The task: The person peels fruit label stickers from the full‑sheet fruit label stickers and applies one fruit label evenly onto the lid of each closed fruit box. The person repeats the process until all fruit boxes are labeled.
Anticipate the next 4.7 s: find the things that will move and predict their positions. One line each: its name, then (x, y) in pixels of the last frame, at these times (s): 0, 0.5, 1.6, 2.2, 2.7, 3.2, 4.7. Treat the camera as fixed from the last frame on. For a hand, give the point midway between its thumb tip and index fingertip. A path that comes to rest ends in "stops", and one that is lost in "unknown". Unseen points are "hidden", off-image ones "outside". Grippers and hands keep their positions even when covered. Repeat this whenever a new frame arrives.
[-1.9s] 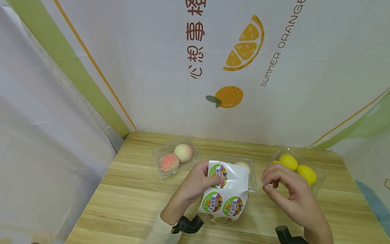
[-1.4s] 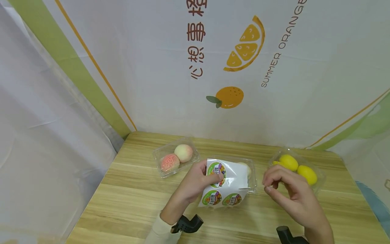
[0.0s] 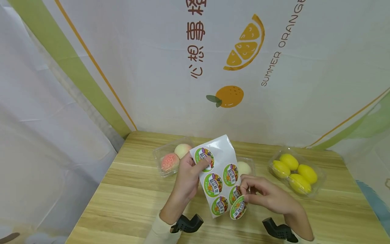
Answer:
sheet of fruit label stickers: (219, 178) (219, 178) (212, 212) (222, 212) (222, 215) stops
oval fruit label sticker: (238, 208) (244, 205) (251, 228) (241, 234) (244, 232) (242, 213) (233, 194)
left hand: (208, 156) (204, 157) (190, 197) (190, 203) (185, 208) (199, 202) (229, 187)
right hand: (242, 199) (248, 196) (251, 219) (242, 229) (243, 224) (245, 208) (231, 185)

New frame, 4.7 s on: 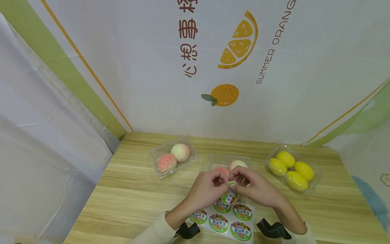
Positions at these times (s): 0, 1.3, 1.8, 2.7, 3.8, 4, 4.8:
oval fruit label sticker: (230, 194) (224, 167) (229, 166) (232, 165) (231, 167) stops
left hand: (225, 187) (214, 167) (217, 171) (220, 167) (219, 168) stops
right hand: (227, 185) (230, 176) (236, 169) (238, 165) (236, 168) stops

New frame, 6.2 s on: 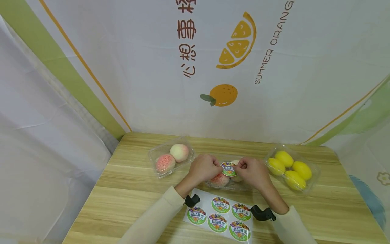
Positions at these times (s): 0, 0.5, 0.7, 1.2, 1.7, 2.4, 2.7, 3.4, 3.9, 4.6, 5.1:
left hand: (216, 171) (216, 172) (216, 172) (215, 171) (218, 169) (224, 177) (222, 179) (211, 177) (203, 178) (204, 181) (204, 177)
right hand: (235, 170) (235, 170) (235, 170) (236, 169) (234, 169) (227, 178) (228, 179) (238, 180) (247, 182) stops

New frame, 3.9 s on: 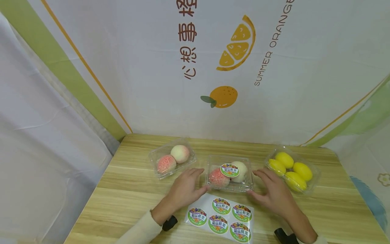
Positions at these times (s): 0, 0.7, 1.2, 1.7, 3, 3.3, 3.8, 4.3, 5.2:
oval fruit label sticker: (229, 170) (229, 170) (229, 167) (229, 161) (230, 148) stops
clear plastic box of two peaches: (229, 176) (229, 175) (229, 172) (229, 166) (230, 154) stops
left hand: (203, 179) (204, 182) (204, 178) (205, 173) (208, 163) (208, 162) (208, 161) (203, 160) (154, 159)
right hand: (248, 183) (248, 186) (247, 183) (247, 177) (246, 164) (245, 163) (245, 162) (247, 161) (199, 157)

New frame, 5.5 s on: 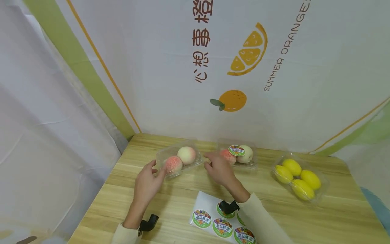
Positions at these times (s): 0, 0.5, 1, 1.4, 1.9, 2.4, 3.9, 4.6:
clear plastic box of two peaches: (180, 161) (180, 160) (180, 161) (183, 164) (186, 169) (191, 173) (198, 182) (213, 183)
left hand: (157, 164) (159, 166) (162, 167) (163, 170) (164, 174) (170, 176) (176, 182) (191, 180)
right hand: (202, 159) (200, 161) (202, 164) (204, 169) (206, 178) (211, 185) (219, 199) (234, 202)

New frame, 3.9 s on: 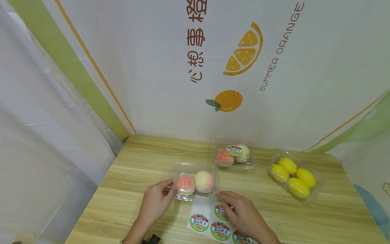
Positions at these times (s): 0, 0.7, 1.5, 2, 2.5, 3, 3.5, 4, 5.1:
sheet of fruit label stickers: (221, 224) (221, 224) (221, 224) (221, 224) (221, 224) (224, 224) (223, 226) (223, 226) (221, 232)
clear plastic box of two peaches: (195, 183) (211, 184) (232, 188) (239, 188) stops
left hand: (173, 184) (188, 182) (208, 186) (213, 187) (210, 189) (201, 202) (198, 208) (199, 208) (200, 214)
right hand: (216, 200) (231, 203) (253, 205) (259, 206) (260, 205) (251, 220) (250, 227) (251, 228) (250, 235)

